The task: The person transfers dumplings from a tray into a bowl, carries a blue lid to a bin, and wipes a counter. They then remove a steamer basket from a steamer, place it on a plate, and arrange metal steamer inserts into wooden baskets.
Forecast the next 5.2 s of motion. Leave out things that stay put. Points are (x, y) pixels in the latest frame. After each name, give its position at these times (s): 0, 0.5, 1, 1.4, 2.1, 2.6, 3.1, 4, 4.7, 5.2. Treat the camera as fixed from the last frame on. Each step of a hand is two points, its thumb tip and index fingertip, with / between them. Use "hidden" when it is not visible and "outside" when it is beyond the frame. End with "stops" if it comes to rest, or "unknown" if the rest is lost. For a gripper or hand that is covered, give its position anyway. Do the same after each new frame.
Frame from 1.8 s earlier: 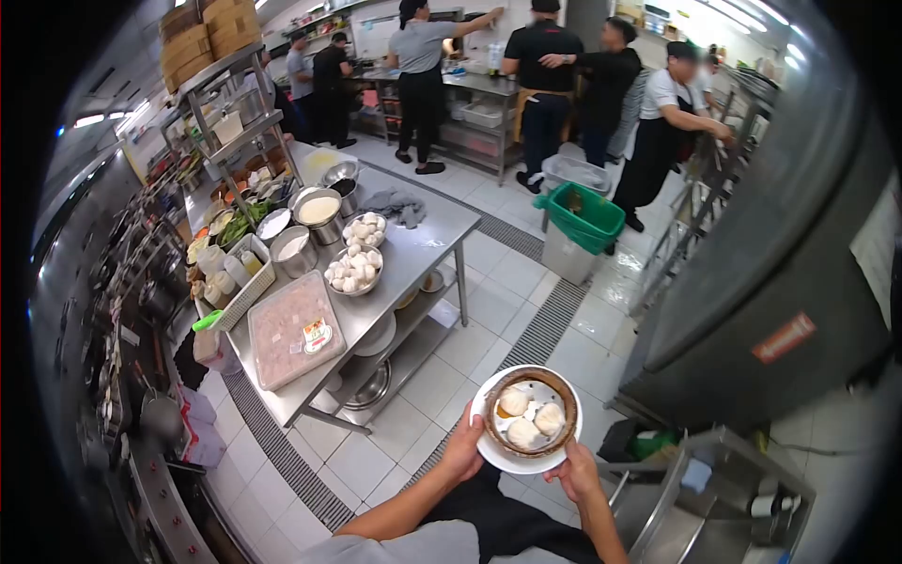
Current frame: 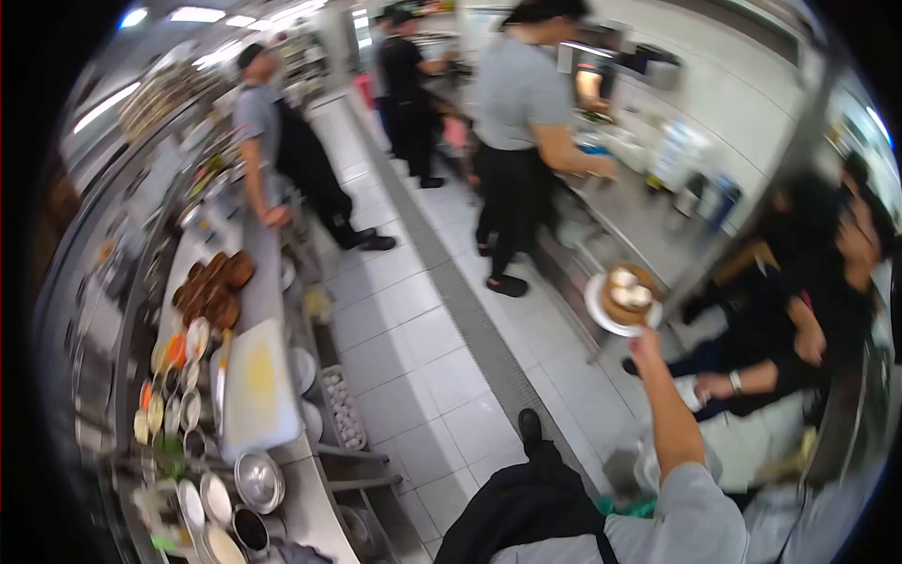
stack of perforated metal steamer inserts: hidden hidden hidden (117, 241) (116, 275) (115, 264) (115, 260) (109, 265) (125, 226) (208, 297)

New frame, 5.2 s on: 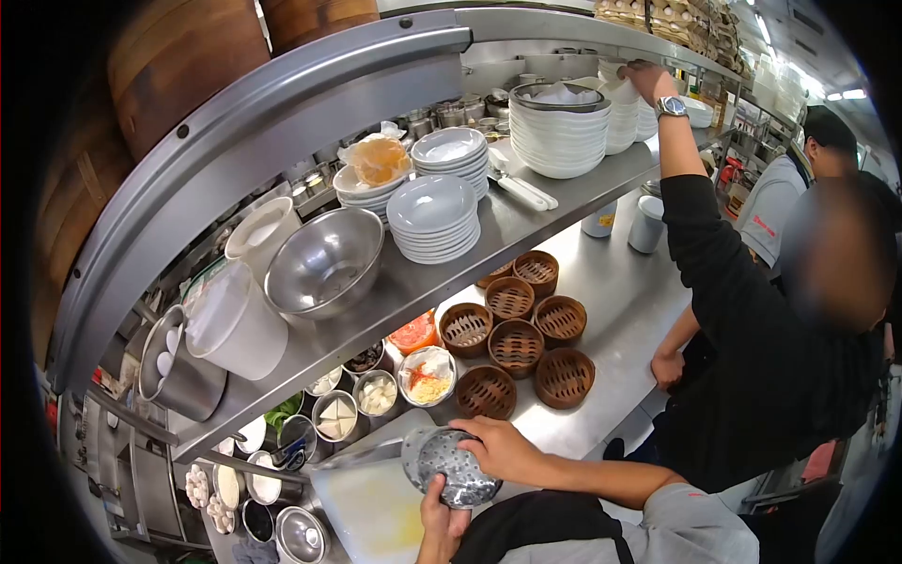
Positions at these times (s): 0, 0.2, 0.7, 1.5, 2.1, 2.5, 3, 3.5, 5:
stack of perforated metal steamer inserts: (454, 467) (461, 471) (470, 482) (463, 476) (472, 484) (478, 478) (480, 460) (520, 431) (504, 452)
left hand: (437, 471)/(448, 453) (442, 473)/(460, 459) (457, 488)/(465, 472) (451, 486)/(456, 469) (461, 495)/(468, 478) (465, 493)/(471, 475) (481, 469)/(480, 454) (518, 445)/(512, 432) (493, 462)/(490, 446)
right hand: (462, 439)/(454, 416) (461, 454)/(458, 430) (485, 475)/(490, 445) (556, 286)/(555, 290) (518, 453)/(525, 430) (530, 451)/(532, 426) (541, 427)/(541, 396) (567, 393)/(560, 385) (517, 424)/(511, 418)

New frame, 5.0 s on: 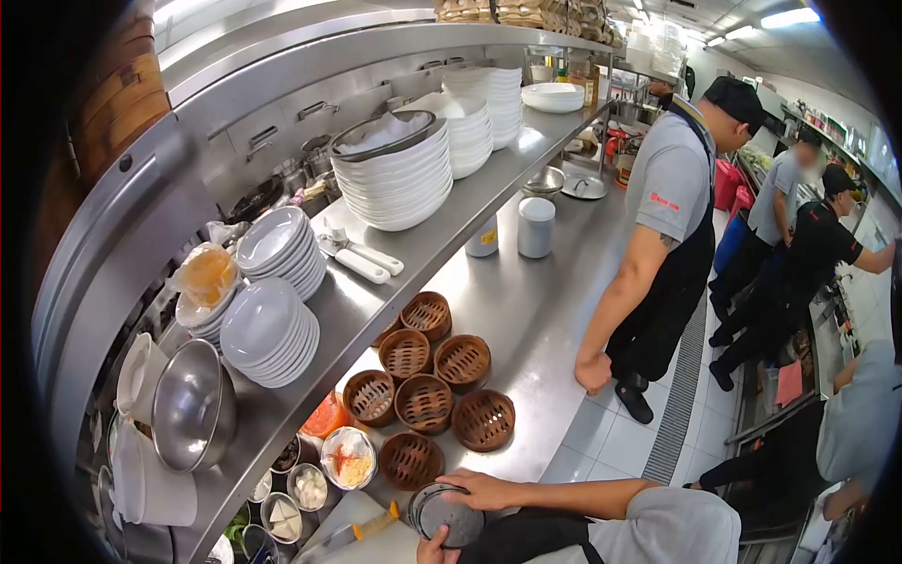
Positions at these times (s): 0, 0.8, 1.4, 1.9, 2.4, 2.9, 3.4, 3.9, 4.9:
stack of perforated metal steamer inserts: (447, 515) (428, 508) (419, 530) (421, 532) (444, 537) (472, 534) (465, 519) (443, 508) (415, 556)
round bamboo steamer basket: (423, 402) (423, 402) (423, 404) (445, 432) (453, 439) stops
round bamboo steamer basket: (371, 396) (371, 396) (371, 396) (371, 396) (372, 401) (394, 423) stops
round bamboo steamer basket: (386, 331) (386, 331) (386, 331) (386, 331) (386, 331) (384, 350) (382, 368) stops
round bamboo steamer basket: (426, 314) (426, 314) (426, 314) (426, 314) (426, 314) (426, 314) (426, 336) stops
left hand: (441, 525)/(433, 508) (426, 517)/(424, 501) (417, 541)/(416, 524) (419, 544)/(417, 527) (448, 546)/(438, 533) (479, 544)/(464, 535) (472, 528)/(455, 518) (452, 517)/(435, 504) outside/(409, 553)
right hand: (444, 492)/(439, 483) (452, 445)/(440, 426) (446, 401)/(423, 392) (467, 424)/(445, 418) (400, 430)/(382, 414) (390, 334)/(390, 329) (403, 374)/(399, 366) (460, 494)/(440, 469) (404, 375)/(400, 375)

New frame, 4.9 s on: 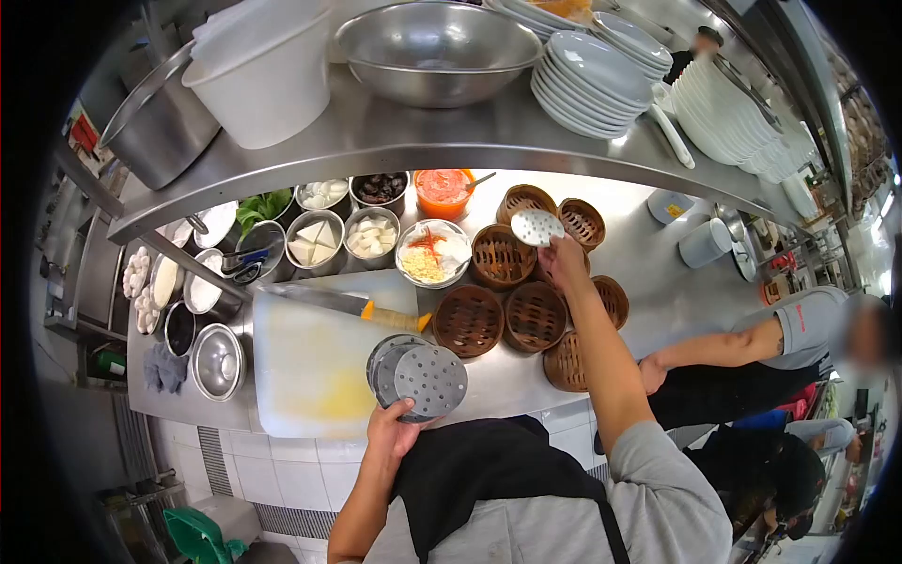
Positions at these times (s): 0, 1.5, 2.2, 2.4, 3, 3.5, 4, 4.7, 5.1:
stack of perforated metal steamer inserts: (417, 378) (473, 341) (482, 346) (476, 342) (483, 350) (481, 350) (470, 346) (480, 351) (487, 356)
perforated metal steamer insert: hidden (522, 343) (583, 231) stops
perforated metal steamer insert: hidden hidden hidden hidden (523, 326) (561, 281) (563, 265) stops
left hand: (410, 399)/(409, 369) (481, 358)/(474, 339) (491, 367)/(474, 336) (486, 366)/(470, 334) (483, 361)/(473, 339) (483, 365)/(472, 340) (458, 353)/(459, 338) (465, 362)/(461, 345) (477, 361)/(475, 348)
right hand: (554, 230)/(547, 226) (555, 332)/(551, 327) (596, 232)/(600, 225) (583, 247)/(580, 241) (548, 324)/(545, 316) (581, 287)/(575, 285) (504, 352)/(502, 332) (520, 305)/(517, 287) (508, 313)/(499, 304)

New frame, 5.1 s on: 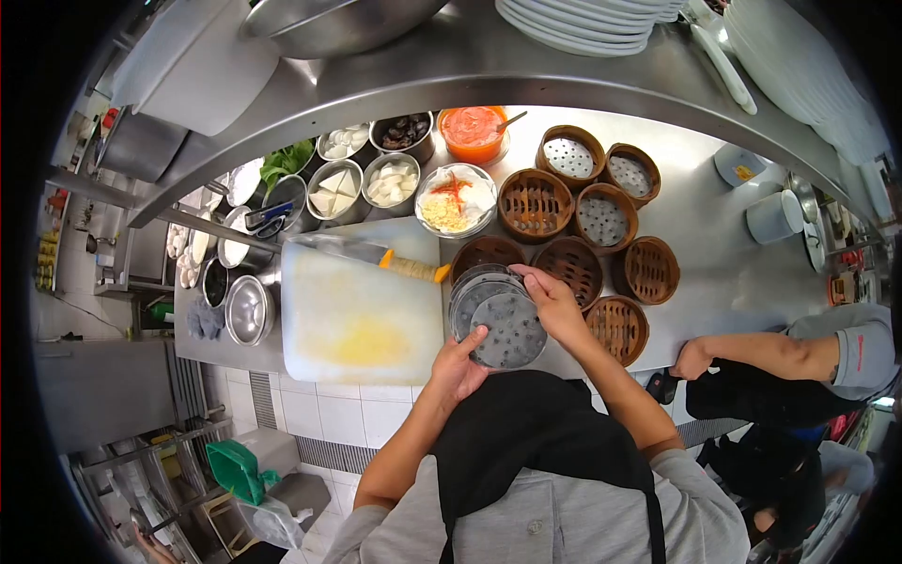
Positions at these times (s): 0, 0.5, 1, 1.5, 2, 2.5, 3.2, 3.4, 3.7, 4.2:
stack of perforated metal steamer inserts: (498, 319) (459, 303) (461, 306) (448, 304) (455, 307) (455, 303) (445, 308) (437, 308) (430, 310) (432, 320)
perforated metal steamer insert: (507, 330) (511, 296) (541, 213) (494, 309) (507, 293) (534, 207) stops
perforated metal steamer insert: hidden hidden hidden hidden hidden hidden (480, 301) (481, 315) (486, 305) (496, 265)
left hand: (484, 324)/(488, 308) (460, 316)/(460, 296) (464, 327)/(458, 298) (456, 326)/(454, 298) (456, 327)/(453, 298) (464, 328)/(453, 299) (431, 318)/(447, 300) (424, 319)/(443, 302) (426, 320)/(433, 302) (435, 338)/(421, 313)
right hand: (525, 273)/(517, 261) (529, 288)/(531, 273) (560, 230)/(561, 222) (536, 308)/(525, 310) (540, 284)/(526, 277) (491, 318)/(494, 296) (509, 313)/(510, 301) (526, 316)/(513, 317) (531, 302)/(520, 298) (515, 290)/(504, 276)

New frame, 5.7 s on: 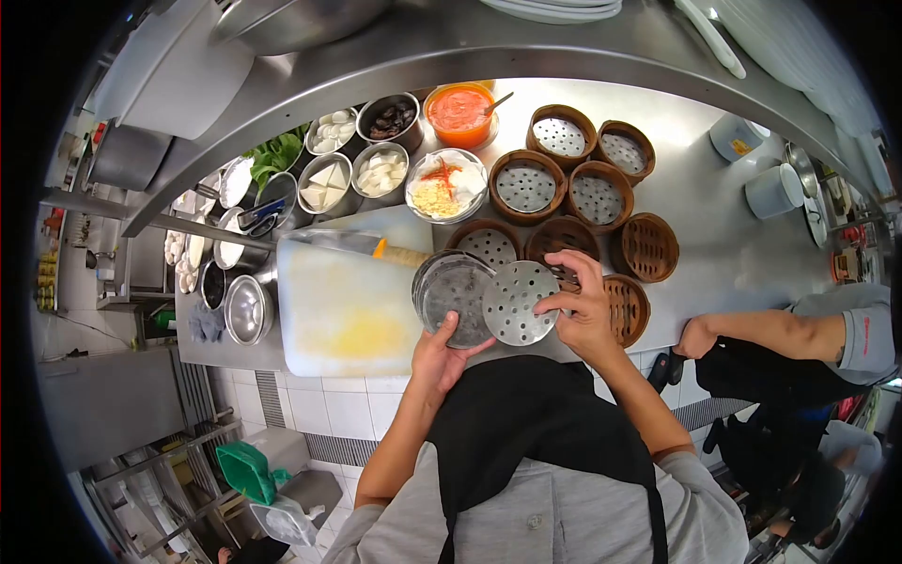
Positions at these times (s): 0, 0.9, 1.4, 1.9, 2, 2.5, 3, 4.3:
stack of perforated metal steamer inserts: (457, 298) (472, 294) (454, 295) (486, 297) (491, 299) (474, 288) (480, 297) outside
perforated metal steamer insert: (521, 302) (561, 258) stops
perforated metal steamer insert: hidden hidden (615, 275) (609, 312) stops
perforated metal steamer insert: hidden hidden hidden hidden hidden (553, 318) (656, 246) (561, 458)
left hand: (454, 307)/(458, 291) (480, 316)/(472, 287) (446, 304)/(451, 290) (488, 308)/(482, 284) (494, 308)/(488, 283) (455, 291)/(472, 281) (462, 300)/(475, 287) (392, 433)/(380, 393)
right hand: (564, 306)/(540, 303) (511, 320)/(519, 279) (634, 285)/(638, 265) (620, 299)/(634, 283) (573, 314)/(582, 294) (598, 323)/(599, 326) (669, 263)/(680, 257) outside

